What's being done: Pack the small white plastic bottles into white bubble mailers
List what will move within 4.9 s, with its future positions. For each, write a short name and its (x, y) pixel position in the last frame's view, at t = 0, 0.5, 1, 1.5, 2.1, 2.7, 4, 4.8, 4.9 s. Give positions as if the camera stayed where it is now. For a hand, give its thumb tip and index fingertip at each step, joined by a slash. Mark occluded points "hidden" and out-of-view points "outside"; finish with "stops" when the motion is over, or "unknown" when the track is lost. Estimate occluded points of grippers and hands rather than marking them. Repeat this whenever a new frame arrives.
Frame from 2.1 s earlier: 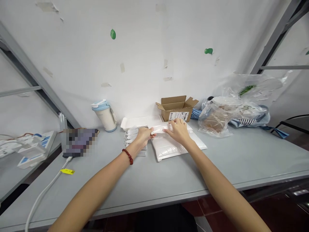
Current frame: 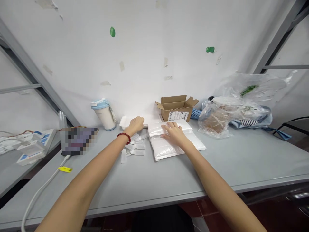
white bubble mailer: (144, 121) (139, 117) (131, 120) (146, 126) (149, 139) (156, 134) (157, 134) (149, 135) (148, 136)
small white plastic bottle: hidden hidden hidden hidden hidden (129, 133) (130, 132) (141, 134) hidden
left hand: (140, 124)/(142, 125) (135, 113)/(137, 114) (141, 135)/(146, 129) (132, 127)/(133, 124) (144, 135)/(144, 131) (131, 132)/(130, 132) (126, 128)/(126, 131) (143, 134)/(144, 137) (144, 135)/(146, 137)
right hand: (162, 136)/(162, 127) (163, 135)/(163, 127) (159, 132)/(160, 118) (169, 130)/(158, 122) (153, 145)/(149, 123) (158, 135)/(155, 121) (158, 136)/(153, 121) (155, 137)/(151, 119) (155, 137)/(151, 119)

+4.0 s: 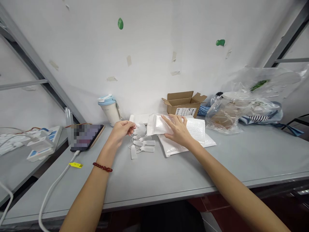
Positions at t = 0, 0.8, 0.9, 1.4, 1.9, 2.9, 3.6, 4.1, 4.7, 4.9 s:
small white plastic bottle: (140, 128) (150, 130) hidden hidden hidden hidden hidden hidden hidden hidden
small white plastic bottle: hidden hidden hidden (139, 131) (138, 129) (150, 129) hidden hidden hidden hidden
small white plastic bottle: hidden hidden hidden hidden hidden hidden (139, 129) (138, 127) (143, 126) (146, 125)
left hand: (136, 124)/(135, 127) (153, 130)/(153, 133) (153, 131)/(155, 133) (132, 134)/(131, 134) (133, 131)/(132, 131) (152, 130)/(152, 130) (131, 129)/(132, 129) (134, 122)/(132, 122) (138, 123)/(138, 123) (141, 124)/(141, 124)
right hand: (166, 132)/(162, 117) (164, 133)/(160, 114) (163, 133)/(160, 115) (167, 129)/(167, 110) (166, 129)/(167, 110) (162, 133)/(163, 113) (166, 129)/(167, 111) (166, 129)/(168, 110) (163, 133)/(163, 113) (163, 133)/(161, 115)

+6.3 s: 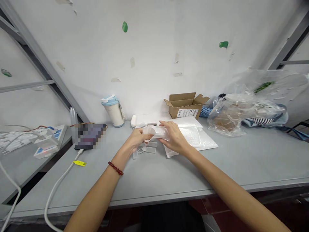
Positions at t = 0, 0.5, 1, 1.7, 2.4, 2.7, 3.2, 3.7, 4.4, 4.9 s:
white bubble mailer: (172, 134) (172, 131) (181, 128) (188, 134) (189, 136) (189, 136) (190, 140) stops
white bubble mailer: (149, 119) (149, 119) (149, 119) (149, 119) (149, 119) (149, 119) (149, 119) (149, 119) (141, 106) (146, 115)
left hand: (155, 136)/(152, 136) (147, 122)/(149, 129) (158, 132)/(160, 129) (168, 141)/(161, 132) (170, 147)/(168, 145) (168, 146)/(166, 144) (128, 128)/(132, 122) (133, 132)/(137, 123) (126, 122)/(123, 108) (123, 120)/(123, 116)
right hand: (159, 137)/(158, 122) (168, 132)/(157, 128) (168, 129)/(161, 128) (168, 128)/(171, 131) (169, 128)/(170, 127) (172, 129)/(173, 132) (173, 128)/(173, 131) (173, 129)/(172, 132) (170, 127)/(169, 123) (167, 128)/(167, 117)

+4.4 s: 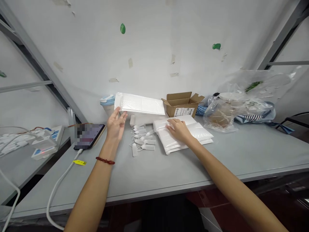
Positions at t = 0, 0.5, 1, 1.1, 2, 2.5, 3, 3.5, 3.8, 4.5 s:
white bubble mailer: (141, 104) (145, 113) (175, 122) (174, 121) (174, 127) (180, 128) stops
small white plastic bottle: hidden hidden hidden hidden hidden (140, 128) (140, 128) (136, 124) (147, 125) hidden
left hand: (125, 121)/(122, 107) (123, 119)/(123, 115) (150, 125)/(152, 127) (147, 123)/(148, 125) (149, 125)/(148, 129) (130, 129)/(132, 126) (133, 129)/(136, 127) (135, 121)/(132, 120) (145, 124)/(143, 123) (141, 143)/(143, 140)
right hand: (168, 125)/(167, 122) (165, 126)/(165, 116) (172, 125)/(166, 124) (170, 125)/(164, 125) (161, 137)/(157, 121) (164, 129)/(165, 115) (162, 132)/(163, 119) stops

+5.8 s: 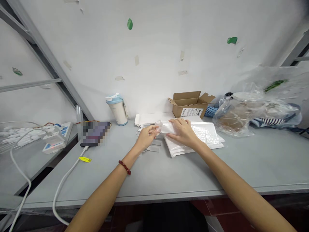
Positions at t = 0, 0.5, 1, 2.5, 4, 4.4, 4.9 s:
left hand: (161, 130)/(160, 128) (159, 131)/(159, 128) (161, 132)/(163, 130) (136, 130)/(140, 122) (146, 125)/(148, 126) (146, 126)/(148, 126) (147, 126)/(150, 124)

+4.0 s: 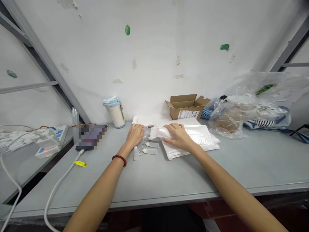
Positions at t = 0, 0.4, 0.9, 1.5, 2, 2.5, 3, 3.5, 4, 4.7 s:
white bubble mailer: (181, 134) (181, 134) (181, 134) (181, 134) (181, 135) (182, 135) (181, 135) (181, 134) (173, 130) (173, 130)
left hand: (144, 128)/(146, 129) (143, 129)/(146, 128) (144, 128)/(147, 126) (149, 127)/(145, 129) (152, 126)/(145, 128) (132, 126)/(133, 123) (136, 124)/(137, 122) (155, 133)/(155, 134) (151, 128)/(147, 133) (153, 129)/(152, 132)
right hand: (162, 138)/(163, 128) (162, 138)/(163, 128) (162, 139)/(163, 129) (162, 138)/(163, 129) (162, 138)/(163, 128) (162, 138)/(163, 129) (162, 137)/(163, 128) (162, 137)/(163, 128) (167, 138)/(166, 123) (170, 136)/(166, 124)

